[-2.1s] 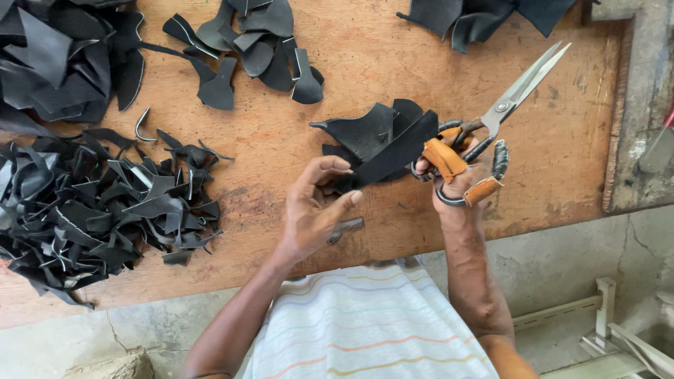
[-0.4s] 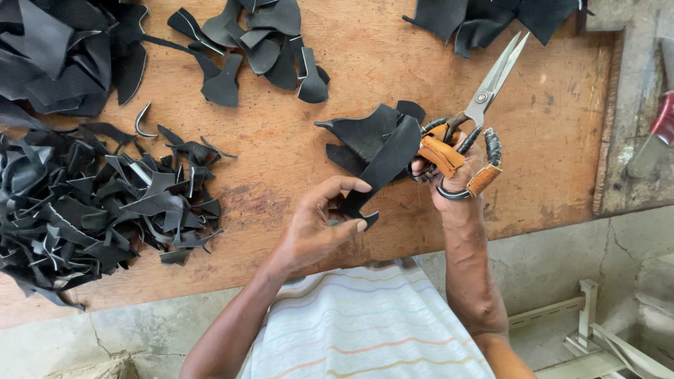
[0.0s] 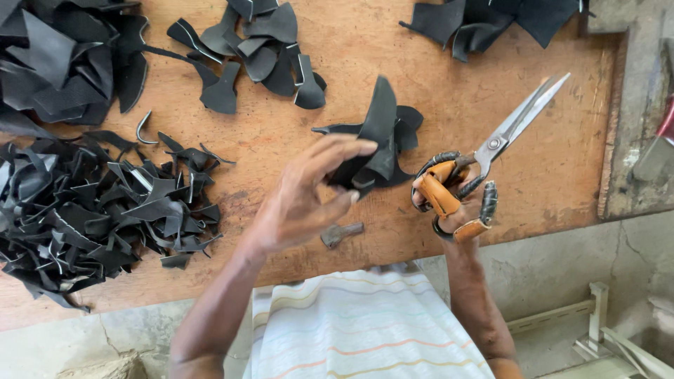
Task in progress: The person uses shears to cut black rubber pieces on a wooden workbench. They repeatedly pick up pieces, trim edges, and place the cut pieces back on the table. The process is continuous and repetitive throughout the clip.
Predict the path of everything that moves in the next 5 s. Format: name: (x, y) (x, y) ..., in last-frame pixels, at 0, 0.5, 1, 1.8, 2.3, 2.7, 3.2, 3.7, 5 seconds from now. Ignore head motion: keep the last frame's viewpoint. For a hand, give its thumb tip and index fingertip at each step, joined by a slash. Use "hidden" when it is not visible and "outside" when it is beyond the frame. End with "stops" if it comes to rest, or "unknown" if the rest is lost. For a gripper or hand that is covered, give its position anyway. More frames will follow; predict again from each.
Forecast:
large shears with orange-wrapped handles: (479, 163) (462, 179) (427, 189) (396, 187) (390, 187) (389, 183) (389, 176) (402, 183) (405, 179)
long black rubber strip: (374, 128) (479, 3) stops
black rubber piece with a flared end: (367, 139) (372, 145) (377, 151) (348, 133) (344, 126) (343, 124) (341, 119) (369, 100) (372, 113)
left hand: (353, 199)/(373, 146) (377, 114)/(394, 96) (367, 169)/(358, 156) (362, 140)/(366, 133) (352, 138)/(355, 147) (354, 138)/(356, 149) (354, 142)/(353, 145) (362, 114)/(347, 96) (365, 112)/(358, 99)
right hand: (432, 179)/(433, 172) (413, 196)/(424, 182) (410, 213)/(414, 206) (385, 212)/(382, 212) (372, 215)/(370, 200) (372, 209)/(375, 200) (379, 202)/(379, 207) (381, 205)/(381, 194) (392, 205)/(394, 203)

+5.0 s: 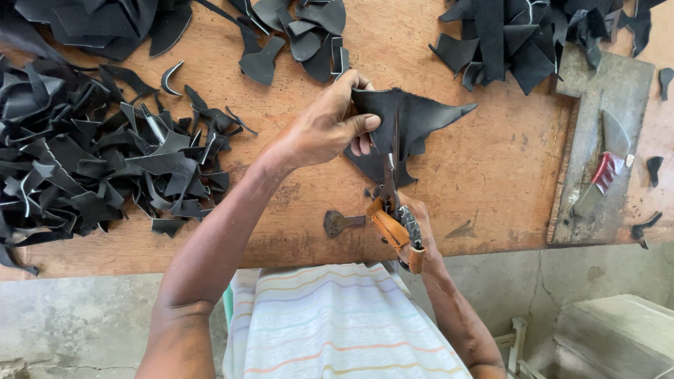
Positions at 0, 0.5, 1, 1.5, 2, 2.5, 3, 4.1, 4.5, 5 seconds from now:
large shears with orange-wrapped handles: (392, 189) (389, 189) (388, 188) (393, 185) (399, 187) (399, 185) (396, 187) (395, 175) (396, 180) (398, 182)
black rubber piece with a flared end: (383, 118) (379, 120) (378, 119) (387, 131) (392, 132) (390, 132) (388, 135) (397, 131) (392, 135) (385, 138)
left hand: (377, 116)/(372, 103) (376, 120)/(368, 108) (375, 112)/(369, 111) (385, 128)/(379, 124) (392, 128)/(386, 127) (388, 125)/(383, 125) (379, 131)/(378, 132) (391, 119)/(397, 119) stops
right hand: (376, 212)/(377, 210) (380, 212)/(378, 218) (381, 214)/(374, 219) (370, 213)/(370, 189) (380, 205)/(378, 195) (395, 199)/(378, 201) (392, 211)/(375, 205) (371, 191)/(371, 171) (381, 190)/(378, 187) (387, 201)/(383, 203)

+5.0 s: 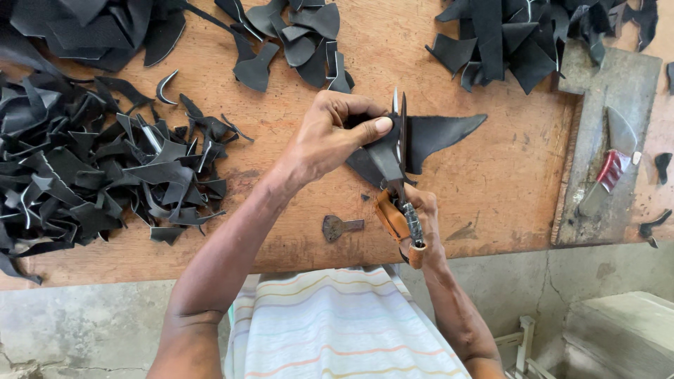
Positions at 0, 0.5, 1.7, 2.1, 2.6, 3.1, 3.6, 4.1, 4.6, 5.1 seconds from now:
large shears with orange-wrapped handles: (398, 184) (393, 189) (393, 186) (392, 181) (394, 181) (397, 186) (383, 188) (387, 178) (392, 185) (391, 186)
black rubber piece with a flared end: (383, 141) (376, 143) (375, 123) (377, 121) (381, 118) (385, 118) (381, 122) (382, 125) (379, 132) (378, 144)
pointed triangular black rubber piece: hidden (434, 141) (406, 129) stops
left hand: (391, 126)/(396, 121) (382, 136)/(379, 121) (385, 136)/(385, 137) (384, 131)/(383, 139) (384, 125)/(383, 138) (389, 127)/(385, 139) (374, 121)/(381, 121) (376, 123)/(384, 116) (383, 127)/(391, 121) (384, 138)/(391, 131)
right hand: (387, 203)/(384, 205) (381, 204)/(373, 207) (376, 209)/(374, 198) (381, 199)/(371, 186) (376, 199)/(376, 194) (401, 220)/(382, 205) (371, 206)/(363, 202) (369, 191)/(366, 188) (387, 215)/(382, 210) (380, 203)/(370, 196)

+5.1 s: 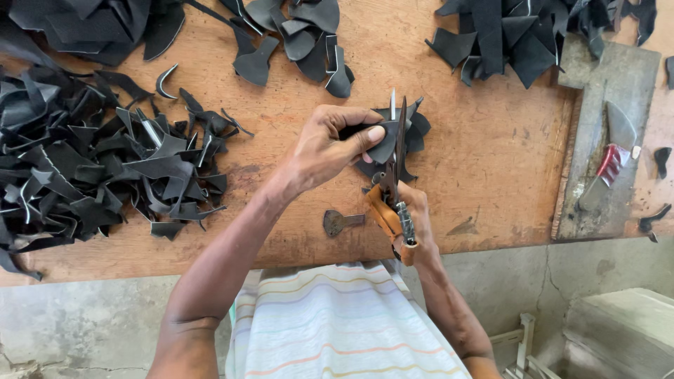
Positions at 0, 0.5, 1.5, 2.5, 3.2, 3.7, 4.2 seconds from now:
black rubber piece with a flared end: (378, 139) (373, 152) (346, 132) (365, 106) (368, 107) stops
left hand: (385, 132)/(391, 126) (379, 146)/(386, 146) (360, 140)/(342, 132) (369, 121)/(376, 120) (371, 121)/(377, 123) (371, 119)/(380, 119) (373, 119)/(374, 129)
right hand: (381, 199)/(371, 192) (390, 215)/(383, 215) (384, 197)/(383, 195) (363, 203)/(365, 193) (364, 199)/(363, 185) (367, 195)/(367, 190) (372, 196)/(372, 196)

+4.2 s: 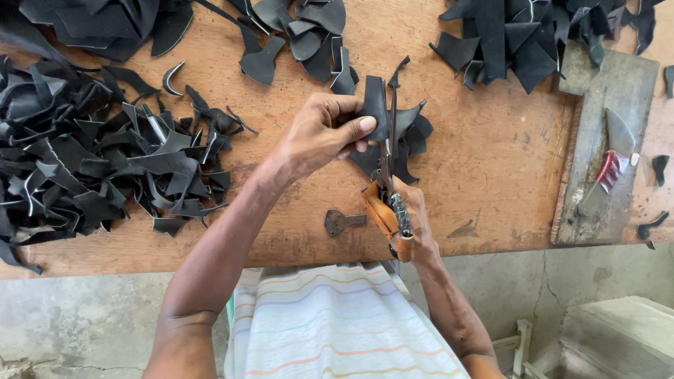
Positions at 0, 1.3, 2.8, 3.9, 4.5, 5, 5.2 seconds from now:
large shears with orange-wrapped handles: (388, 179) (391, 176) (397, 178) (392, 191) (379, 201) (379, 207) (376, 214)
black rubber piece with a flared end: (374, 108) (390, 110) (394, 125) (385, 139) (381, 153) (380, 170) (376, 178)
left hand: (375, 121)/(376, 131) (383, 123)/(392, 121) (388, 126)/(381, 124) (374, 141)/(375, 140) (372, 144)/(378, 154) (373, 161)/(376, 171) (367, 172)/(364, 185)
right hand: (373, 198)/(373, 197) (369, 194)/(370, 186) (376, 195)/(370, 162) (371, 203)/(367, 194) (365, 206)/(358, 210) (365, 214)/(358, 219) (362, 220)/(350, 225)

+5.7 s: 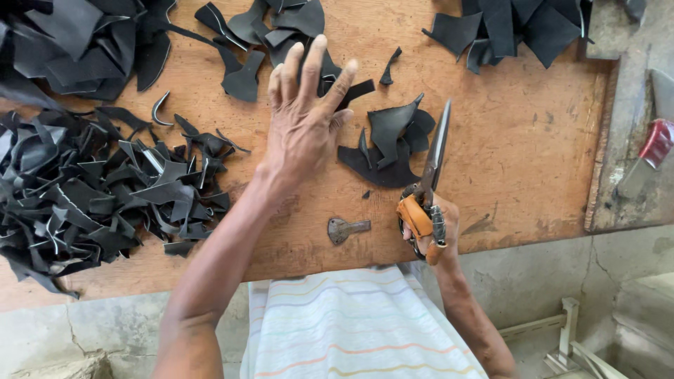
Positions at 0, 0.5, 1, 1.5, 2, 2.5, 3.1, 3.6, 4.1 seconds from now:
large shears with orange-wrapped handles: (427, 189) (431, 185) (426, 186) (414, 191) (404, 197) (415, 196) (427, 187) (424, 202) (413, 189)
black rubber piece with a flared end: (348, 93) (310, 39) stops
pointed triangular black rubber piece: (391, 126) (391, 126) (391, 126) (391, 126) (391, 126) (396, 114) (383, 97) (374, 106) (383, 150)
small curved black rubber offcut: (390, 66) (390, 66) (390, 66) (390, 66) (327, 20) stops
left hand: (351, 108)/(357, 57) (362, 148)/(367, 131) (366, 209)/(374, 188) (314, 151)/(311, 135) (320, 68)/(325, 49) (378, 130)/(367, 98) (378, 103)/(371, 94) (388, 105)/(383, 92) (400, 140)/(402, 137)
right hand: (410, 204)/(405, 204) (421, 204)/(408, 205) (425, 213)/(405, 209) (394, 205)/(390, 203) (385, 217)/(385, 218) (394, 214)/(391, 217) (414, 202)/(401, 203) (407, 215)/(408, 210) (396, 209)/(400, 203)

